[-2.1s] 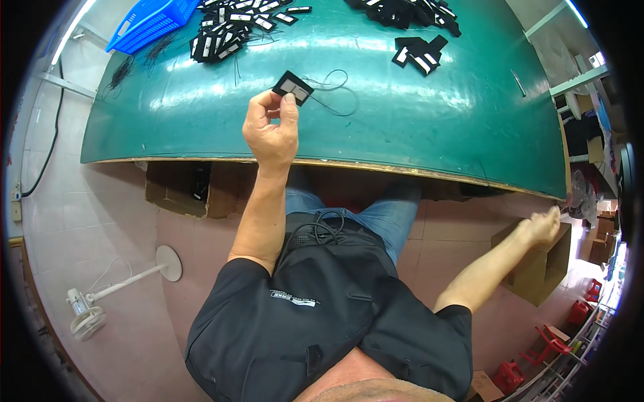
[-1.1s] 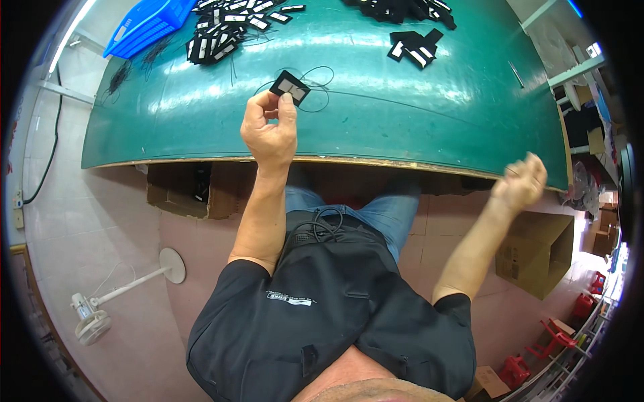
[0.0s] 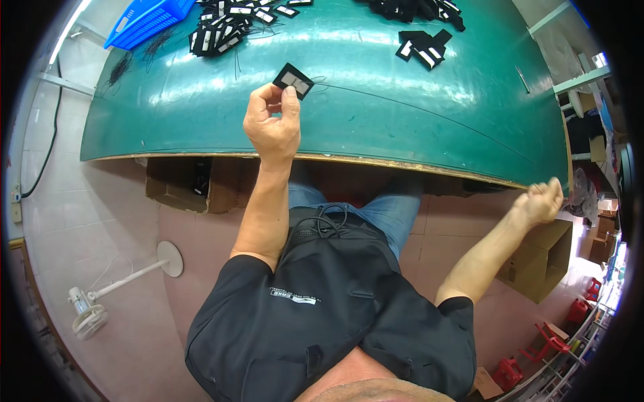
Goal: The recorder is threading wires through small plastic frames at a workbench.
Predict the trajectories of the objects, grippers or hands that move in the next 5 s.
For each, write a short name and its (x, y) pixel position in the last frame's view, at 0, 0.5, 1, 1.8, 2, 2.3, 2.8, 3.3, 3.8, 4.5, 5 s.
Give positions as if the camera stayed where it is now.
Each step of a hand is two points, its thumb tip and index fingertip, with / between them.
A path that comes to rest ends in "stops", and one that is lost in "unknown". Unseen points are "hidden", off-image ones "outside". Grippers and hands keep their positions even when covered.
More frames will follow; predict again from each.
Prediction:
black rectangular frame with grey window: (293, 81) (347, 100) (314, 84) (354, 107) (348, 101) (344, 100) (355, 105) (350, 104) (352, 106) (360, 119) (349, 109)
long thin black cord: (413, 107) (432, 149) (432, 113) (359, 145) (358, 142) (353, 143) (366, 151) (366, 120) (367, 121) (372, 152) (374, 148)
thin metal needle: hidden hidden hidden hidden hidden hidden (368, 117) (364, 117) (364, 120) (369, 103) (368, 104)
left hand: (291, 88)/(282, 90) (342, 107)/(333, 104) (312, 93)/(303, 92) (351, 117)/(342, 111) (344, 111)/(336, 105) (338, 108)/(330, 103) (351, 111)/(348, 101) (346, 105)/(347, 98) (351, 110)/(349, 102) (358, 121)/(357, 115) (352, 110)/(348, 101)
right hand: (554, 179)/(553, 178) (370, 117)/(372, 113) (528, 157)/(526, 156) (366, 121)/(368, 117) (388, 113)/(379, 112) (365, 116)/(357, 112) (366, 122)/(367, 120) (369, 121)/(372, 119) (367, 123)/(370, 121) (373, 105)/(376, 102) (371, 108)/(375, 105)

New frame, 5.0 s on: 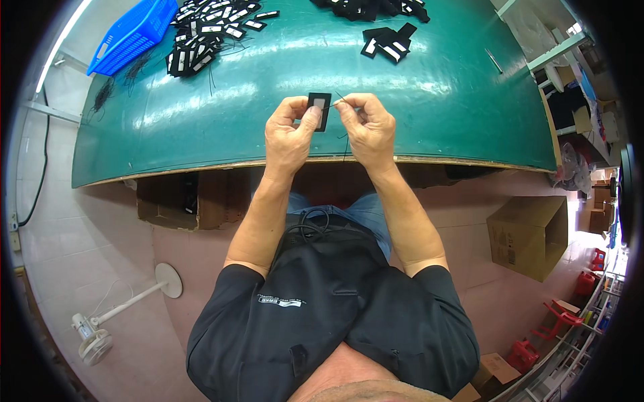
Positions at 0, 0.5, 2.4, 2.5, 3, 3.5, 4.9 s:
black rectangular frame with grey window: (318, 111) (319, 113) hidden (309, 118) (307, 119) (317, 124) (327, 130)
long thin black cord: (346, 146) (348, 151) (331, 149) (331, 149) (329, 149) (334, 157) (340, 151)
thin metal needle: (335, 104) (330, 113) (319, 122) (319, 122) (318, 123) hidden hidden
right hand: (338, 107)/(342, 104) (343, 115)/(347, 113) (335, 128)/(338, 127) (335, 127)/(338, 126) (332, 131)/(336, 128) (329, 128)/(332, 120) (354, 110)/(349, 107)

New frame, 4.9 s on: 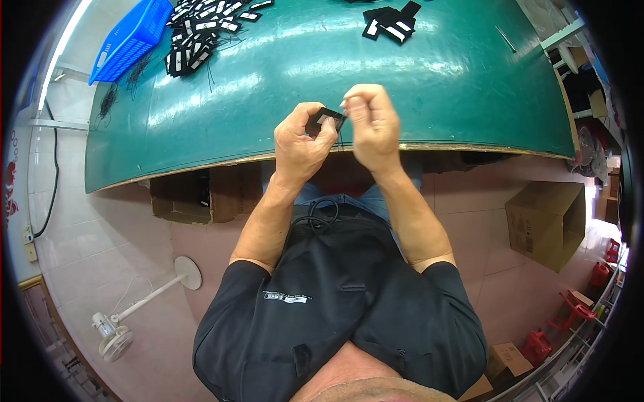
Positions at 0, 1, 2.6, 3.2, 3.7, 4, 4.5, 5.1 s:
black rectangular frame with grey window: (327, 121) (290, 119) (300, 115) (290, 114) (276, 116) (276, 114) (308, 119) (292, 119)
long thin black cord: (341, 143) (338, 105) (444, 112) (397, 111) (456, 100) (480, 111) (454, 97) (445, 86)
left hand: (328, 119)/(322, 110) (289, 118)/(285, 108) (303, 114)/(297, 104) (290, 113)/(284, 104) (276, 115)/(270, 107) (273, 113)/(268, 106) (305, 115)/(300, 107) unknown
right hand: (353, 97)/(348, 95) (394, 93)/(391, 94) (335, 112)/(332, 105) (499, 65)/(499, 59) (404, 68)/(399, 72) (544, 76)/(547, 74) (332, 112)/(330, 106) (412, 75)/(411, 65)

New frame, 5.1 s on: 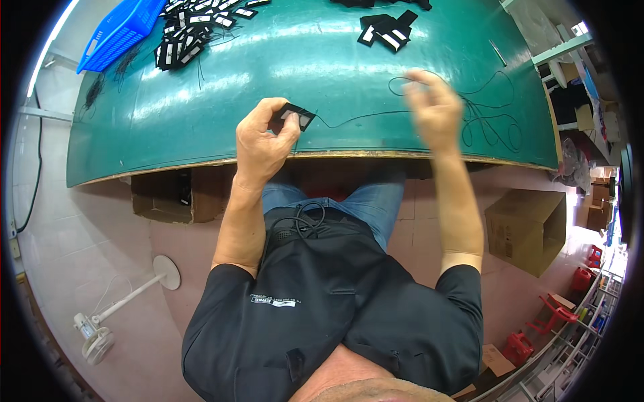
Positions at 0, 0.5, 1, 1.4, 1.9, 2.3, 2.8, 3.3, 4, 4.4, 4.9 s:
black rectangular frame with grey window: (287, 119) (274, 119) (299, 114) (278, 116) (297, 118) (303, 131) (303, 133) (307, 134) (291, 107) stops
long thin black cord: (439, 98) (434, 91) (461, 102) (447, 95) (466, 105) (461, 104) (462, 105) (464, 106) (460, 104) (458, 100) (456, 100)
right hand: (409, 85)/(409, 75) (459, 62)/(455, 61) (324, 115)/(322, 101) (485, 69)/(482, 70) (322, 116)/(320, 103) (325, 126)/(314, 129) (323, 139)/(320, 133) (332, 141)/(334, 138) (320, 131)/(318, 121) (318, 118)/(315, 111) (329, 110)/(327, 108)

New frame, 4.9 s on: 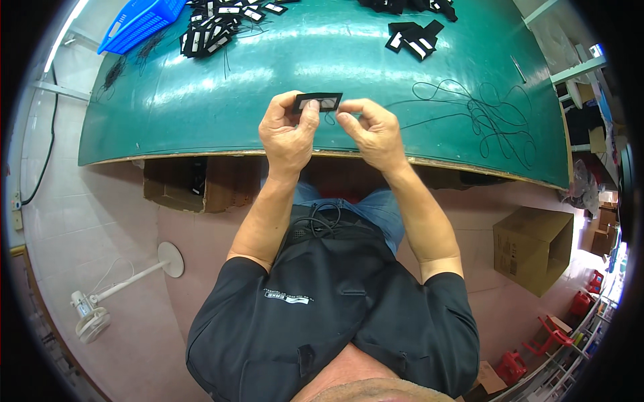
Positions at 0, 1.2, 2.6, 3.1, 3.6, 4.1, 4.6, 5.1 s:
black rectangular frame with grey window: (318, 103) (329, 109) (347, 124) (350, 128) (351, 130) (350, 124) (324, 108) (336, 118)
thin metal needle: hidden (313, 137) hidden (356, 130) (356, 128) (355, 122) (362, 119) (351, 116)
left hand: (315, 103)/(306, 96) (327, 114)/(320, 109) (330, 136)/(339, 128) (334, 142)/(344, 134) (336, 144)/(346, 136) (336, 139)/(347, 132) (320, 116)/(311, 107) (330, 122)/(324, 113)
right hand: (354, 112)/(353, 110) (306, 146)/(307, 144) (391, 116)/(390, 108) (371, 132)/(369, 128) (366, 130)/(367, 127) (365, 122)/(368, 121) (373, 125)/(374, 121) (364, 117)/(362, 112)

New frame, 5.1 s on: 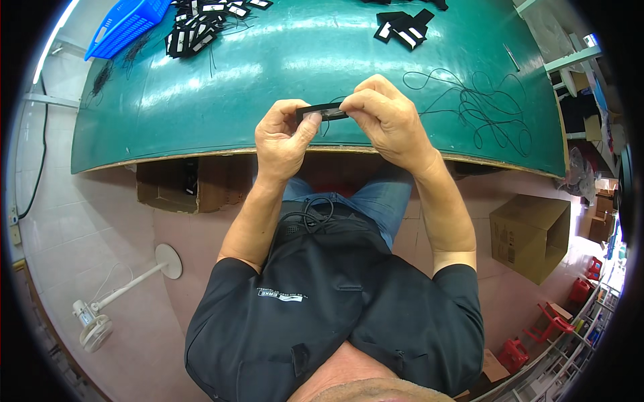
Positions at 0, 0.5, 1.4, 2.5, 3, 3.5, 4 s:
right hand: (351, 109)/(349, 104) (357, 105)/(353, 101) (348, 107)/(346, 97) (339, 90)/(343, 96) (344, 88)/(346, 93) (339, 90)/(343, 96) (329, 113)/(326, 97)

